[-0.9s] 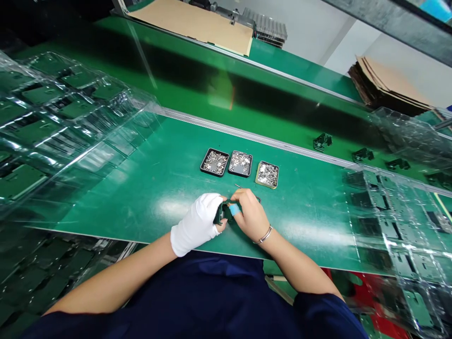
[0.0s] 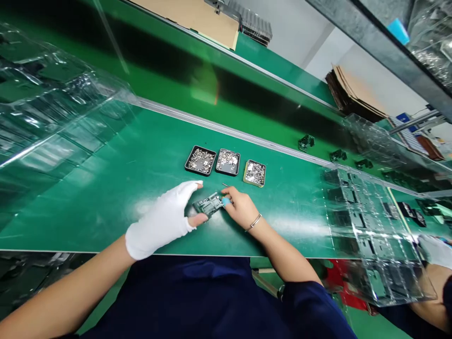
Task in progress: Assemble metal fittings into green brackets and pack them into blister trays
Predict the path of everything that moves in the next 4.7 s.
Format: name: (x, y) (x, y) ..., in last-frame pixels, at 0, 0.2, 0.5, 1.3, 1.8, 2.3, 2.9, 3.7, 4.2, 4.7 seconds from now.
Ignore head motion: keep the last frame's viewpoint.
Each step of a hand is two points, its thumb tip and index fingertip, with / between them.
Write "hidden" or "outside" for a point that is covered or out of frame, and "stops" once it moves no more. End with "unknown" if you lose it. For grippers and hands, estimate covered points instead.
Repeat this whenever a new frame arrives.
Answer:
black hex key: (227, 186) (228, 186) (225, 192) (217, 200) (240, 188) stops
left hand: (206, 211)/(202, 183) (201, 215)/(200, 193) (196, 214)/(198, 192) (196, 215)/(198, 193) (203, 218)/(202, 190) (206, 216)/(208, 191) (201, 195)/(203, 182) (213, 200)/(210, 206) (207, 200)/(215, 193) (212, 194)/(213, 192)
right hand: (226, 199)/(220, 194) (231, 193)/(228, 192) (231, 193)/(227, 194) (226, 209)/(216, 208) (221, 200)/(223, 203) (254, 179)/(247, 180) (258, 176)/(253, 176) (224, 200)/(222, 201) (218, 197)/(217, 199) (214, 198)/(215, 194)

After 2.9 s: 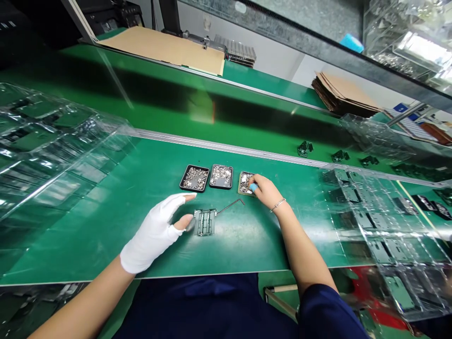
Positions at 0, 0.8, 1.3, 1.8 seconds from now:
left hand: (193, 211)/(195, 198) (206, 214)/(204, 221) (201, 215)/(210, 208) (206, 209)/(207, 206)
right hand: (253, 185)/(248, 186) (217, 214)/(214, 215) (212, 211)/(211, 213) (208, 212)/(209, 208)

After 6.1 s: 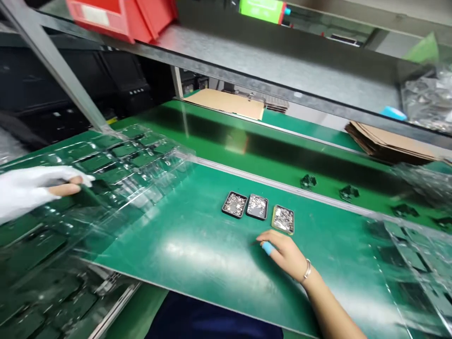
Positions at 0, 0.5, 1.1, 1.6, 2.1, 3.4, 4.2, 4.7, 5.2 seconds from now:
green bracket: hidden (242, 254) (238, 248) (239, 248) (240, 248) (239, 247) (240, 247) (237, 245) (237, 253)
right hand: (264, 242)/(255, 243) (241, 261)/(238, 238) (240, 259)/(239, 239) (247, 253)/(242, 239) (252, 246)/(245, 235) (252, 246)/(244, 235) (248, 236)/(241, 234) (258, 236)/(256, 239) (247, 249)/(245, 251)

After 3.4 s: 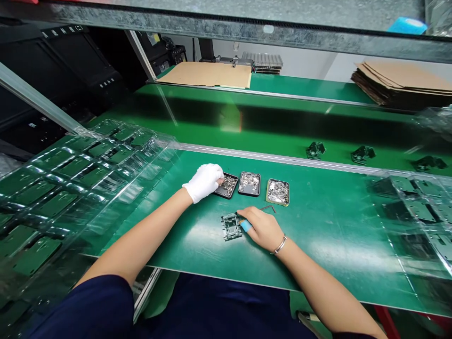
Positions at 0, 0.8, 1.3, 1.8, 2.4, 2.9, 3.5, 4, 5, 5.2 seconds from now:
left hand: (222, 180)/(221, 183) (228, 203)/(220, 215) (232, 235)/(230, 213) (230, 239)/(231, 221) (230, 233)/(236, 216) (231, 226)/(234, 218) (233, 232)/(228, 209) (229, 229)/(225, 206) (231, 236)/(234, 219) (231, 238)/(233, 219)
right hand: (244, 223)/(236, 214) (233, 216)/(226, 215) (247, 214)/(245, 217) (236, 227)/(234, 230) (240, 224)/(236, 227) (244, 230)/(236, 227) (254, 187)/(247, 189) (252, 187)/(250, 190) (241, 225)/(237, 226) (241, 223)/(236, 222)

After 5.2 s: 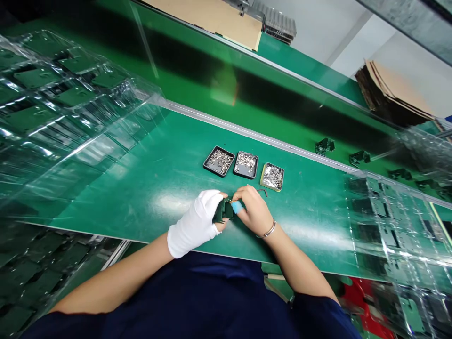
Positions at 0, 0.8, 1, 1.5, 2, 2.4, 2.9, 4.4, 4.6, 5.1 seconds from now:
green bracket: (223, 211) (223, 220) (223, 216) (214, 203) (212, 204) (214, 204) (213, 206) (225, 213) (227, 214) (233, 215)
black hex key: (261, 190) (261, 190) (261, 190) (244, 194) (225, 196) (225, 196) (226, 200) (248, 192) stops
left hand: (224, 217)/(227, 198) (222, 204)/(221, 210) (223, 202)/(225, 201) (213, 213)/(214, 190) (208, 213)/(210, 193) (208, 213)/(209, 194) (209, 214)/(210, 194) (224, 222)/(231, 199) (226, 227)/(232, 200) (237, 203)/(234, 201)
right hand: (236, 203)/(230, 202) (233, 212)/(225, 210) (237, 206)/(229, 205) (249, 195)/(243, 194) (236, 205)/(226, 203) (235, 206)/(227, 206) (237, 210)/(228, 209) (274, 179)/(266, 178) (275, 178)/(267, 179) (248, 201)/(245, 203)

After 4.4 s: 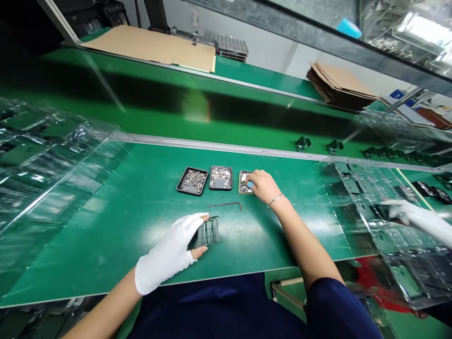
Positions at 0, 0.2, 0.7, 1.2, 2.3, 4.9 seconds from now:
left hand: (206, 242)/(209, 216) (209, 246)/(211, 217) (211, 219)/(210, 218) (203, 220)/(208, 208) (204, 218)/(205, 207) outside
right hand: (251, 184)/(244, 185) (253, 183)/(246, 185) (223, 214)/(221, 217) (215, 220)/(212, 223) (213, 217)/(211, 212) (230, 202)/(223, 197)

